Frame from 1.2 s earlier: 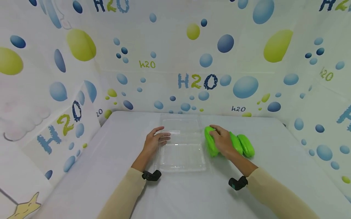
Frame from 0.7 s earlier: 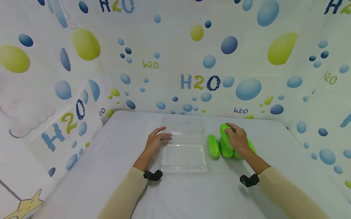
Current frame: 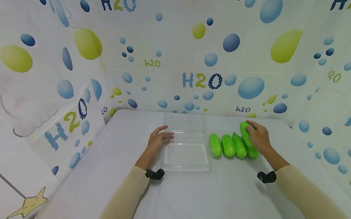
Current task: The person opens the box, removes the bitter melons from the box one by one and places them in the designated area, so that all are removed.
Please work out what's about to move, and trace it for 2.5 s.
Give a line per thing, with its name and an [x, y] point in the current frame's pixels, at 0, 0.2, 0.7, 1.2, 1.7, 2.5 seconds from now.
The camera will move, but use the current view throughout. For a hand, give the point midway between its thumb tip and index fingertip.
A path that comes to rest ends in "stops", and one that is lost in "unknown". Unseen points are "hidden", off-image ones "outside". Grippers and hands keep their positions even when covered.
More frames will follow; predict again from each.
green bitter melon: [247, 134] [249, 136] [261, 137] [263, 143] [260, 143] [260, 144]
right hand: [243, 122] [246, 124] [257, 125] [258, 131] [255, 131] [255, 132]

